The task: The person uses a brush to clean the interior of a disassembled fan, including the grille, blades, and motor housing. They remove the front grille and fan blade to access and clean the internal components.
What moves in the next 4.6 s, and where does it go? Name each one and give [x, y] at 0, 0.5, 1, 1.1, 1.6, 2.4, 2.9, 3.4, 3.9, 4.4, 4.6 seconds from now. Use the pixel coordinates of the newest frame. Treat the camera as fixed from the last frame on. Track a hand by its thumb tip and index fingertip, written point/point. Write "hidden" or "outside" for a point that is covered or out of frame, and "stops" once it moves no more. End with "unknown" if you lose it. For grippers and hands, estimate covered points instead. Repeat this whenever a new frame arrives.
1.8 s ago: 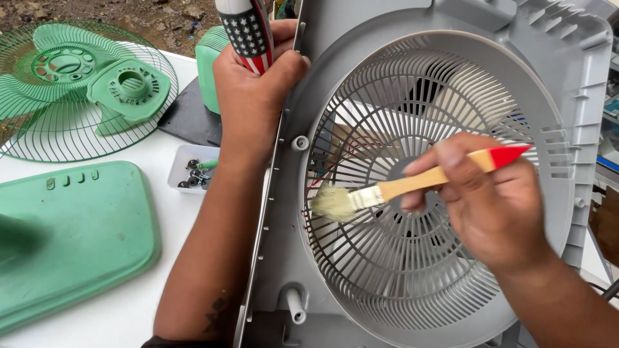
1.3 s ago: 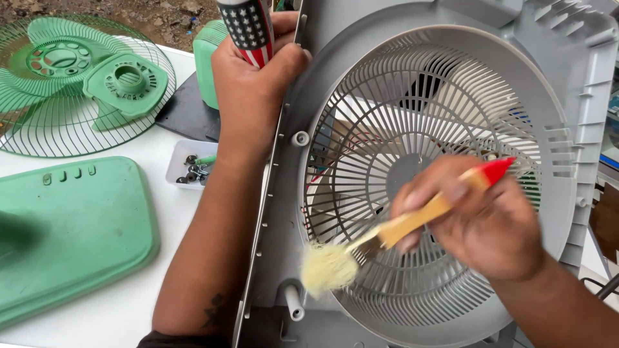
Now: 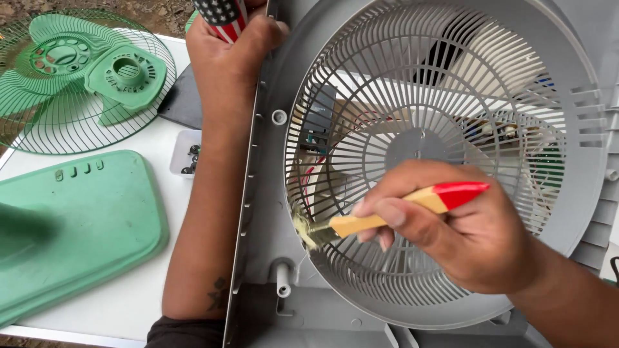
wooden paintbrush with red tip: [392, 213] [428, 177] [369, 284] [349, 338] [411, 288] [425, 254] [394, 163] [401, 189] [514, 227] [514, 288] [551, 230]
screwdriver with American flag handle: [222, 17] [223, 15] [223, 18] [223, 17] [225, 13] [230, 10] [230, 8] [227, 9] [221, 15] outside [215, 2]
left hand: [278, 23]/[254, 32] [279, 18]/[242, 30] [278, 24]/[238, 39] [278, 23]/[238, 40] [279, 25]/[256, 24] [282, 26]/[283, 8] [285, 27]/[287, 6] [281, 30]/[280, 17] [276, 30]/[274, 14] [278, 28]/[272, 4] [278, 27]/[278, 1]
right hand: [402, 198]/[369, 206] [457, 171]/[417, 177] [397, 335]/[402, 320] outside/[389, 331] [414, 303]/[390, 278] [424, 236]/[410, 253] [403, 174]/[365, 172] [429, 186]/[393, 188] [535, 256]/[504, 242] [541, 277]/[500, 269] [558, 240]/[535, 232]

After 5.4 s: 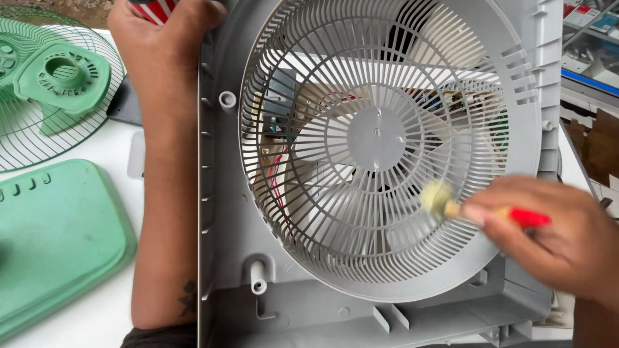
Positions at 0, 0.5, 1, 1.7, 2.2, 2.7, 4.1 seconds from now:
wooden paintbrush with red tip: [482, 212] [484, 66] [316, 146] [456, 133] outside outside hidden
grey fan cover with round grille: [376, 143] [375, 144] [375, 147] [373, 145] [372, 141] [360, 136] [445, 109]
screwdriver with American flag handle: [153, 10] [152, 10] [151, 5] outside outside outside [89, 49]
left hand: [212, 6]/[171, 17] [211, 8]/[173, 22] [214, 9]/[177, 25] [208, 10]/outside [199, 7]/outside outside/[183, 11] [192, 41]/[162, 37]
right hand: [488, 216]/[471, 204] [472, 54]/[482, 56] [319, 171]/[302, 136] [535, 182]/[479, 163] outside outside outside

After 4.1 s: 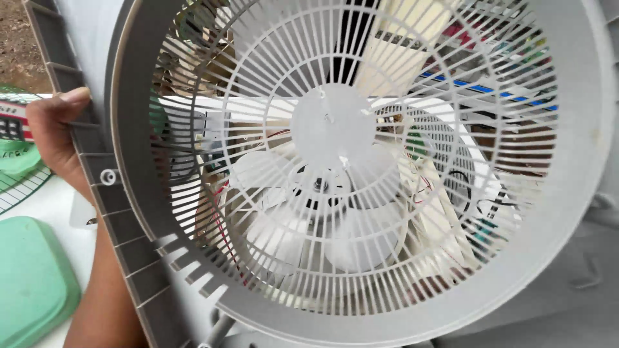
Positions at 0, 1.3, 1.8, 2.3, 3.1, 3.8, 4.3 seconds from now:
wooden paintbrush with red tip: hidden hidden hidden hidden [544, 138] [528, 161] [525, 169]
grey fan cover with round grille: [334, 135] hidden hidden [552, 84] [498, 82] [449, 96] [443, 113]
screwdriver with American flag handle: [14, 121] [270, 303] [203, 341] [230, 318] [234, 320] outside outside
cream box fan body with white blades: [324, 198] [335, 212] [335, 214] [336, 213] [336, 212] [337, 213] [334, 217]
left hand: [115, 104]/[84, 105] [248, 289]/[304, 262] [233, 310]/[228, 284] [243, 295]/[246, 273] [236, 294]/[247, 275] [242, 323]/[231, 339] [224, 325]/outside

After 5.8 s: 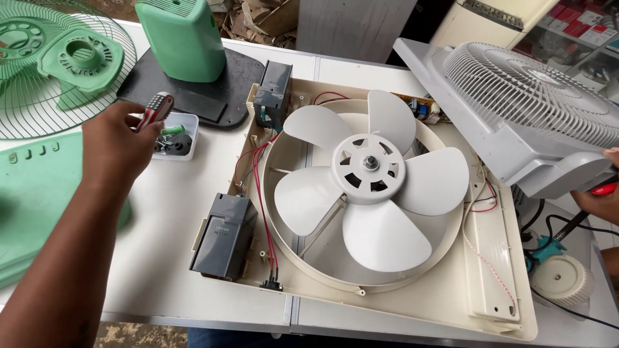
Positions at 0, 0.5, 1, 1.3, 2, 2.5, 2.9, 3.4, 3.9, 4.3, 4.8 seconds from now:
wooden paintbrush with red tip: hidden [594, 187] [587, 189] [593, 191] [616, 195] outside outside outside outside [599, 163] [565, 171]
grey fan cover with round grille: hidden [514, 102] [521, 103] [527, 101] [536, 104] [546, 93] [572, 63] outside outside [578, 122] [517, 106]
screwdriver with American flag handle: [153, 114] [168, 108] [154, 112] stops
cream box fan body with white blades: [372, 193] [372, 193] [372, 193] [363, 197] [359, 202] [363, 207] [363, 200] [355, 182] [354, 173] stops
left hand: [159, 124]/[148, 113] [179, 116]/[154, 98] [316, 96]/[320, 89] [363, 88]/[356, 76] [392, 102]/[360, 101] [388, 114]/[359, 105] [384, 91]/[355, 80] [367, 55]/[348, 55] [355, 43]/[328, 42] [364, 56]/[333, 52] [362, 74]/[332, 67]

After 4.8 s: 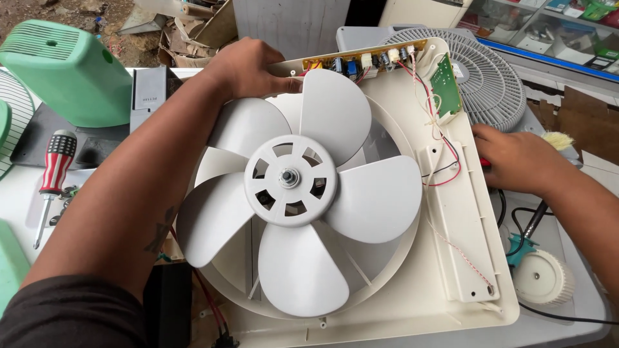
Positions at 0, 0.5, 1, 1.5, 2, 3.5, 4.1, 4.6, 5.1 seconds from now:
wooden paintbrush with red tip: [527, 153] [497, 159] [503, 158] [562, 148] outside [104, 261] [107, 256] [38, 298] [188, 92]
left hand: [300, 88]/[266, 85] [304, 95]/[272, 94] [312, 106]/[294, 91] [282, 38]/[278, 23] outside [105, 274]/[103, 257] [105, 269]/[105, 254] [31, 323]/[22, 294] [221, 105]/[207, 121]
right hand: [478, 175]/[465, 147] [465, 163]/[469, 161] [474, 153]/[467, 151] [536, 131]/[512, 115] [437, 309]/[456, 286] unknown

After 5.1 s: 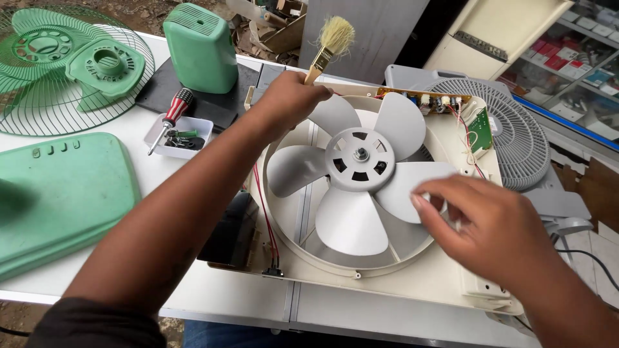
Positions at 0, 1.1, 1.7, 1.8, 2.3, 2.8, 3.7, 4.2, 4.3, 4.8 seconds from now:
wooden paintbrush with red tip: [311, 77] [348, 92] [346, 93] [347, 92] [350, 99] [349, 96] [340, 97] stops
left hand: [331, 91]/[317, 101] [363, 118]/[342, 112] [359, 117]/[343, 111] [361, 118]/[343, 112] [366, 124]/[340, 116] [367, 124]/[340, 114] [359, 120]/[330, 115] stops
right hand: [422, 204]/[416, 201] [352, 154]/[373, 163] [358, 157]/[366, 157] [363, 160]/[367, 158] [500, 79]/[502, 77] [363, 167]/[378, 160] [365, 176]/[347, 154] [349, 167]/[376, 162] [351, 167]/[363, 161] [386, 167]/[359, 171]

